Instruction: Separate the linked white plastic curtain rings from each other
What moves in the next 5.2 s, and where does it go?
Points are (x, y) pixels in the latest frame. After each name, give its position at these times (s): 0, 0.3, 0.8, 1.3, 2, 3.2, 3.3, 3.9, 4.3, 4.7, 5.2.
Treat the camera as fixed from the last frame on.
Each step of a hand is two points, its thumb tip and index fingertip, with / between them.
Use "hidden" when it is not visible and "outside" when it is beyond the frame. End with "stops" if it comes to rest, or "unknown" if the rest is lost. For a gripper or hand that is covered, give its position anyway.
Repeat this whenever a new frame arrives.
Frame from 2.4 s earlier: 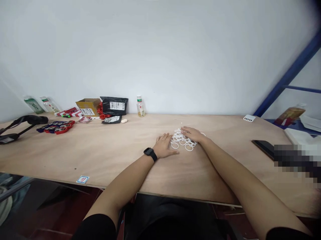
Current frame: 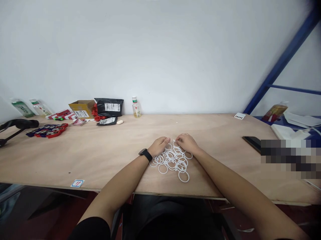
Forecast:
white plastic curtain ring: (172, 143) (170, 141) (171, 141) (172, 143) (181, 136) stops
white plastic curtain ring: hidden hidden hidden hidden hidden (171, 143) (171, 143) (178, 138) (187, 134) stops
left hand: (169, 138)/(171, 143) (170, 139)/(170, 139) (172, 140)/(171, 141) (173, 143)/(172, 143) (167, 143)/(168, 143) (172, 143)/(170, 144) (172, 143)/(169, 144) (169, 141)/(168, 140) (168, 145)/(169, 144) (170, 143)/(170, 143) (170, 143)/(171, 143)
right hand: (177, 140)/(176, 141) (173, 138)/(171, 138) (172, 140)/(170, 139) (174, 142)/(172, 142) (185, 133)/(183, 130) (172, 141)/(170, 142) (172, 142)/(170, 143) (180, 135)/(177, 132) (176, 144)/(174, 143) (173, 140)/(171, 141) (173, 142)/(171, 141)

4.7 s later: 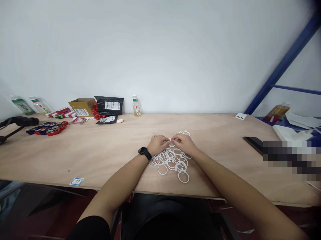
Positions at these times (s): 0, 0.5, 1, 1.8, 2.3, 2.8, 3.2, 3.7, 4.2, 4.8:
white plastic curtain ring: (172, 143) (172, 143) (173, 143) (178, 133) stops
white plastic curtain ring: hidden hidden hidden (176, 150) (172, 146) (172, 144) (172, 144) (178, 139) (174, 140) (174, 140)
white plastic curtain ring: (189, 155) (189, 155) (189, 155) (189, 155) (189, 155) (189, 155) (189, 155) (189, 155) (187, 153) (171, 142)
right hand: (173, 140)/(171, 140) (173, 142)/(171, 141) (175, 142)/(172, 142) (176, 149)/(175, 149) (175, 141)/(172, 141) (173, 143)/(170, 142) (175, 143)/(171, 144) (181, 135)/(178, 132) (186, 153)/(183, 153) (172, 141)/(170, 138)

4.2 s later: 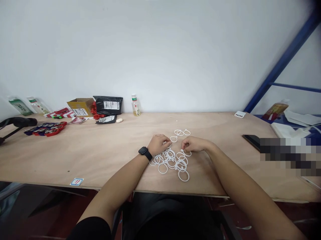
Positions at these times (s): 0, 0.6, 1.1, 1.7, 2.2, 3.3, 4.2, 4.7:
white plastic curtain ring: (187, 152) (171, 141) (172, 143) (173, 143) (181, 132) hidden hidden hidden
white plastic curtain ring: hidden hidden hidden hidden hidden (173, 141) (172, 143) (176, 128)
right hand: (186, 151)/(183, 151) (172, 140)/(169, 137) (173, 141)/(171, 141) (175, 142)/(172, 143) (182, 133)/(177, 128) (171, 139)/(172, 138) (176, 141)/(173, 143) (180, 135)/(174, 131)

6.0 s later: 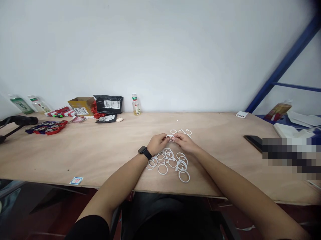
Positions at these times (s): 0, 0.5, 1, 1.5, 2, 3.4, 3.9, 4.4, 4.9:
white plastic curtain ring: hidden hidden (162, 144) (169, 141) (170, 138) (169, 136) (170, 138) (179, 131) hidden
left hand: (169, 138)/(169, 141) (168, 137)/(168, 138) (161, 141)/(160, 142) (169, 139)/(169, 138) (169, 136)/(169, 137) (170, 135)/(169, 137) (171, 134)/(168, 143) (170, 138)/(169, 136) (169, 141)/(168, 143)
right hand: (172, 138)/(172, 141) (170, 137)/(173, 144) (174, 140)/(174, 135) (170, 139)/(170, 140) (171, 135)/(173, 140) (171, 136)/(172, 139) (170, 137)/(170, 141) (181, 133)/(180, 128) (174, 139)/(170, 136)

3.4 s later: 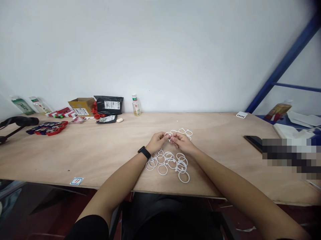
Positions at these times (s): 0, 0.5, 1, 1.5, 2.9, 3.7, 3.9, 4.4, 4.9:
white plastic curtain ring: (169, 136) (170, 138) (179, 132) hidden hidden hidden hidden hidden hidden
white plastic curtain ring: hidden hidden hidden (170, 140) (170, 138) (184, 131) hidden hidden hidden
white plastic curtain ring: hidden hidden hidden hidden hidden (170, 153) (169, 151) (170, 139) (173, 142)
left hand: (169, 135)/(168, 138) (171, 135)/(168, 143) (169, 138)/(169, 137) (169, 142)/(168, 143) (172, 136)/(168, 140) (172, 153)/(173, 149) (169, 147)/(169, 148) (170, 139)/(167, 138) (172, 141)/(170, 145)
right hand: (171, 137)/(171, 139) (170, 137)/(170, 142) (180, 133)/(180, 128) (174, 140)/(170, 136) (172, 136)/(172, 141) (182, 132)/(184, 129) (178, 133)/(177, 132) (171, 139)/(170, 141) (173, 141)/(171, 144)

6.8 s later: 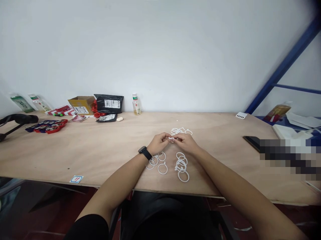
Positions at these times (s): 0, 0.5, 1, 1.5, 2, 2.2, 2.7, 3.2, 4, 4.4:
white plastic curtain ring: hidden hidden hidden (175, 152) (173, 139) (172, 137) (172, 140) (169, 140) (176, 135) hidden
left hand: (171, 139)/(172, 138) (165, 140)/(170, 141) (164, 139)/(167, 137) (167, 146)/(172, 144) (171, 140)/(172, 141) (173, 141)/(172, 136) (174, 141)/(172, 138) (167, 139)/(169, 137) (163, 135)/(164, 132) (168, 141)/(170, 138)
right hand: (173, 139)/(171, 140) (169, 144)/(170, 146) (176, 139)/(172, 136) (178, 149)/(176, 150) (176, 138)/(175, 138) (175, 138)/(173, 136) (175, 138)/(172, 137) (172, 141)/(170, 140) (176, 138)/(175, 133) (173, 150)/(173, 151)

